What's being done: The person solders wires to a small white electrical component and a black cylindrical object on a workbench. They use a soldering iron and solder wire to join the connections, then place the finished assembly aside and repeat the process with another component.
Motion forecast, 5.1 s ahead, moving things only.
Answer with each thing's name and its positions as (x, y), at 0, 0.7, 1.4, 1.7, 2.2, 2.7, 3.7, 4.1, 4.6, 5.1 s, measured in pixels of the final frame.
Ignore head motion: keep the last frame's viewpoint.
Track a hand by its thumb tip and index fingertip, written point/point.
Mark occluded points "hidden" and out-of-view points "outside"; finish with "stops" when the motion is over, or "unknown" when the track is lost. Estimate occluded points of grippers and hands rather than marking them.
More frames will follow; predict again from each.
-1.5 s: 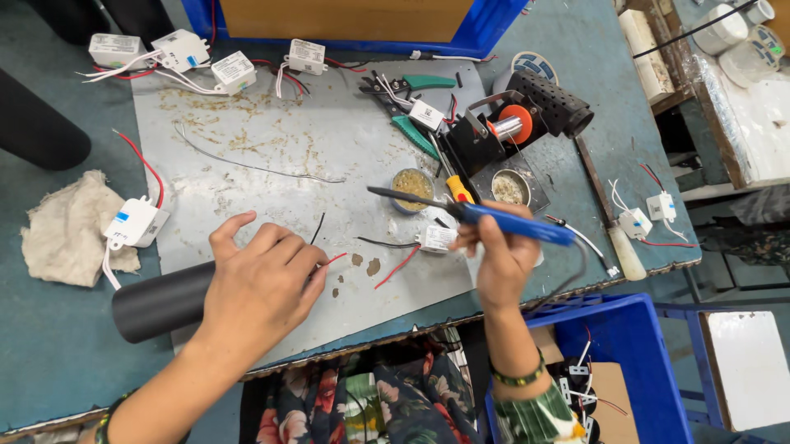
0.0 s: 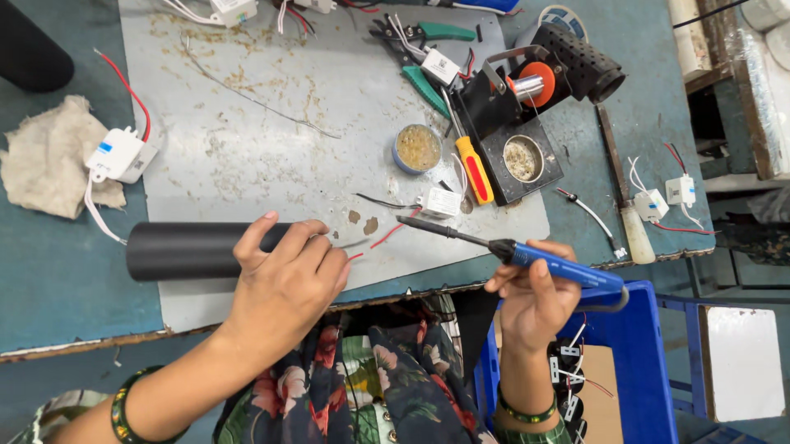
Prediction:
blue soldering iron: (518, 253) (477, 314) (472, 312) (471, 312) (471, 311) (469, 310) (466, 310) (473, 307) (464, 308) (459, 309)
black cylinder: (216, 250) (226, 248) (229, 250) stops
right hand: (543, 262)/(535, 247) (473, 328)/(487, 305) (467, 325)/(481, 301) (464, 324)/(480, 301) (466, 324)/(481, 300) (461, 322)/(476, 298) (458, 319)/(474, 299) (465, 319)/(481, 296) (455, 318)/(473, 297) (447, 319)/(464, 298)

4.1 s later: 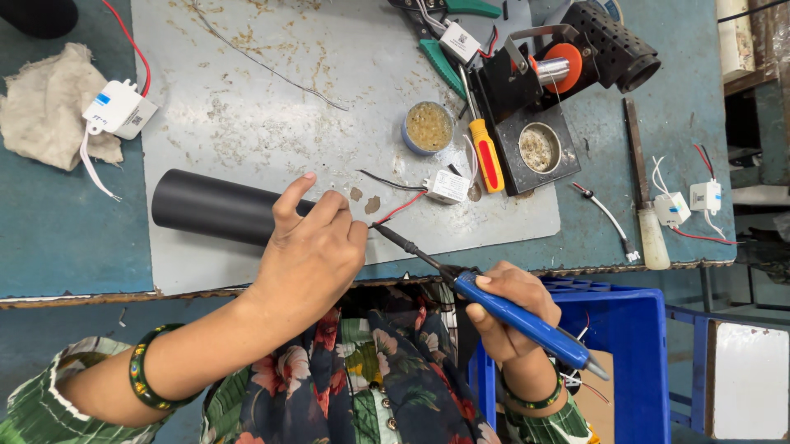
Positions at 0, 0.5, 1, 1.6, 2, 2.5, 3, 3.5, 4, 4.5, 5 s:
blue soldering iron: (479, 292) (470, 293) (463, 294) (470, 297) (458, 301) (457, 300) (466, 305) (461, 302) (470, 292) (470, 275) (505, 266)
right hand: (470, 304)/(489, 281) (459, 302)/(480, 281) (452, 302)/(471, 281) (459, 309)/(480, 285) (446, 311)/(465, 286) (444, 313)/(463, 289) (454, 318)/(477, 296) (450, 313)/(471, 290) (456, 301)/(477, 277) (458, 283)/(474, 258) (503, 274)/(517, 251)

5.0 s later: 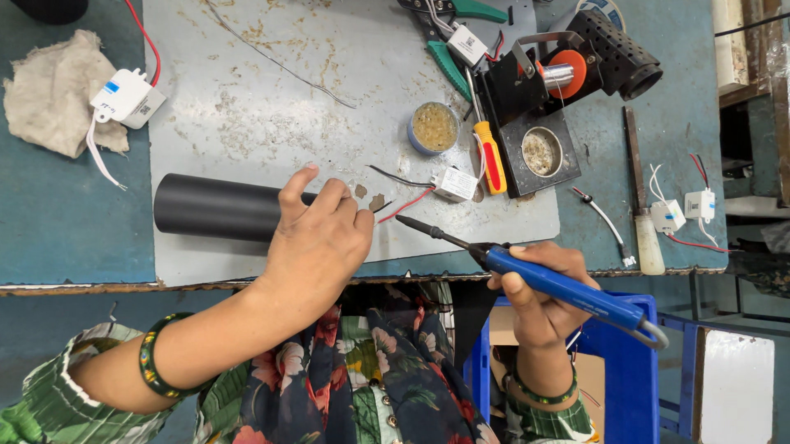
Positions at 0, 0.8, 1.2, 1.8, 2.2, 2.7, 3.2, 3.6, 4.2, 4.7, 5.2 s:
blue soldering iron: (511, 265) (562, 260) (485, 151) (469, 143) (485, 149) (518, 202) (490, 213) (480, 210) (473, 209) (465, 212) (475, 222)
black cylinder: (239, 212) (243, 213) (228, 191) stops
left hand: (344, 235)/(350, 231) (379, 205)/(367, 198) (341, 162)/(335, 156) (339, 160)/(336, 155) (342, 163)/(338, 157) (348, 164)/(347, 157) (346, 159)/(346, 158) (347, 160)/(347, 157) (346, 163)/(345, 159) (344, 160)/(344, 159) (339, 156)/(345, 160)
right hand: (509, 272)/(523, 251) (579, 274)/(586, 250) (488, 157)/(493, 144) (473, 145)/(479, 136) (494, 149)/(496, 139) (533, 209)/(537, 193) (488, 219)/(497, 203) (473, 216)/(489, 194) (465, 213)/(482, 194) (454, 219)/(472, 202) (464, 229)/(483, 208)

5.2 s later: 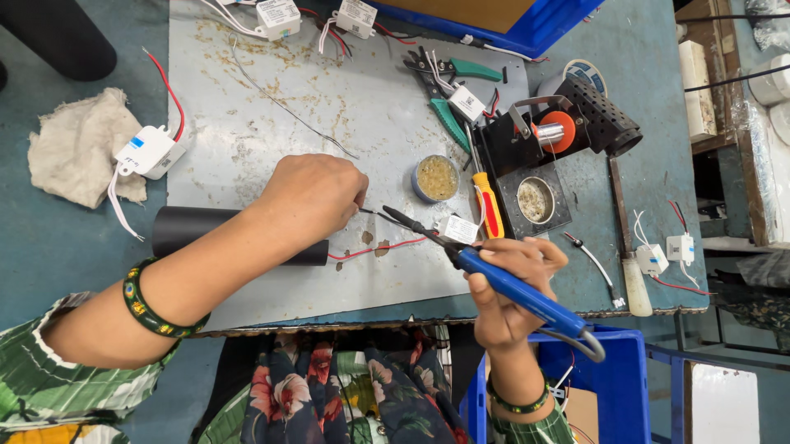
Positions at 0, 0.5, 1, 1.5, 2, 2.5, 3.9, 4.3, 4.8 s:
blue soldering iron: (478, 268) (488, 269) (495, 245) (454, 200) (452, 197) (518, 216) (478, 293) (474, 291) (469, 289)
left hand: (346, 201)/(351, 205) (345, 201)/(350, 206) (348, 202)/(351, 206) (349, 204)/(347, 207) (353, 212)/(350, 210) (363, 217)/(351, 201) (341, 250)/(349, 251) stops
right hand: (468, 274)/(485, 254) (482, 277)/(497, 257) (498, 254)/(509, 236) (455, 206)/(467, 194) (453, 202)/(463, 191) (537, 223)/(539, 208) (475, 306)/(485, 281) (469, 301)/(480, 279) (464, 299)/(475, 276)

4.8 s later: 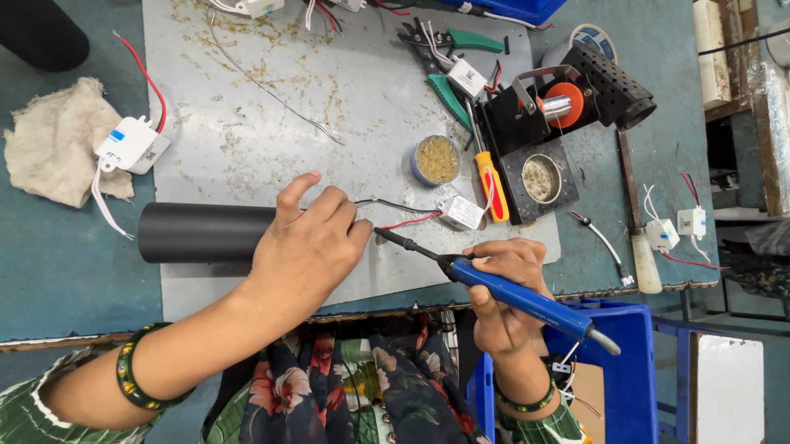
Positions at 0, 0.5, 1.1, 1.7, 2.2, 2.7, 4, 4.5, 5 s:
blue soldering iron: (475, 276) (472, 279) (482, 284) (486, 287) (482, 287) (476, 290) (471, 299) (476, 300) (469, 300)
left hand: (341, 236)/(348, 238) (341, 238)/(348, 240) (341, 238)/(347, 243) (343, 246)/(349, 250) stops
right hand: (470, 287)/(481, 262) (465, 289)/(478, 264) (477, 294)/(488, 270) (486, 298)/(494, 274) (480, 298)/(490, 276) (471, 302)/(484, 275) (461, 314)/(480, 285) (467, 313)/(483, 282) (461, 315)/(478, 286)

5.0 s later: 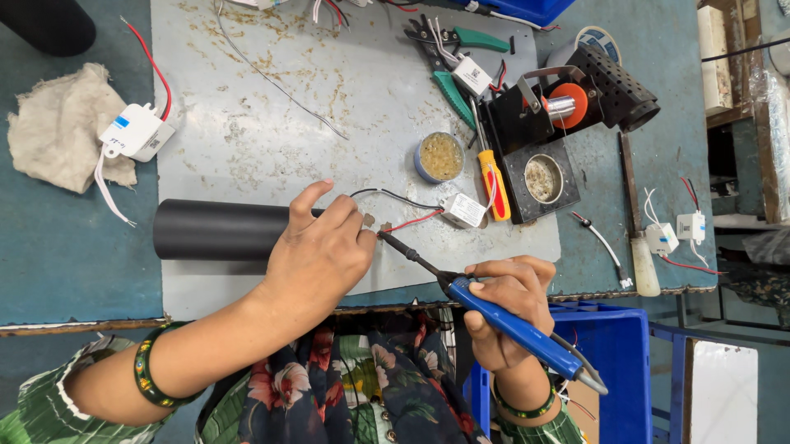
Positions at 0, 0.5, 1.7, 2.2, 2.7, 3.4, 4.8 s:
blue soldering iron: (472, 300) (481, 299) (487, 298) (509, 294) (513, 292) (478, 233) (451, 182)
left hand: (349, 242)/(349, 249) (345, 243)/(347, 250) (344, 241)/(347, 250) (347, 240)/(354, 243) (355, 228)/(354, 232) (348, 237)/(355, 229) (345, 242)/(356, 237)
right hand: (463, 315)/(480, 286) (473, 313)/(490, 285) (480, 314)/(495, 285) (511, 312)/(523, 284) (518, 310)/(530, 281) (517, 249)/(499, 228) (460, 188)/(464, 171)

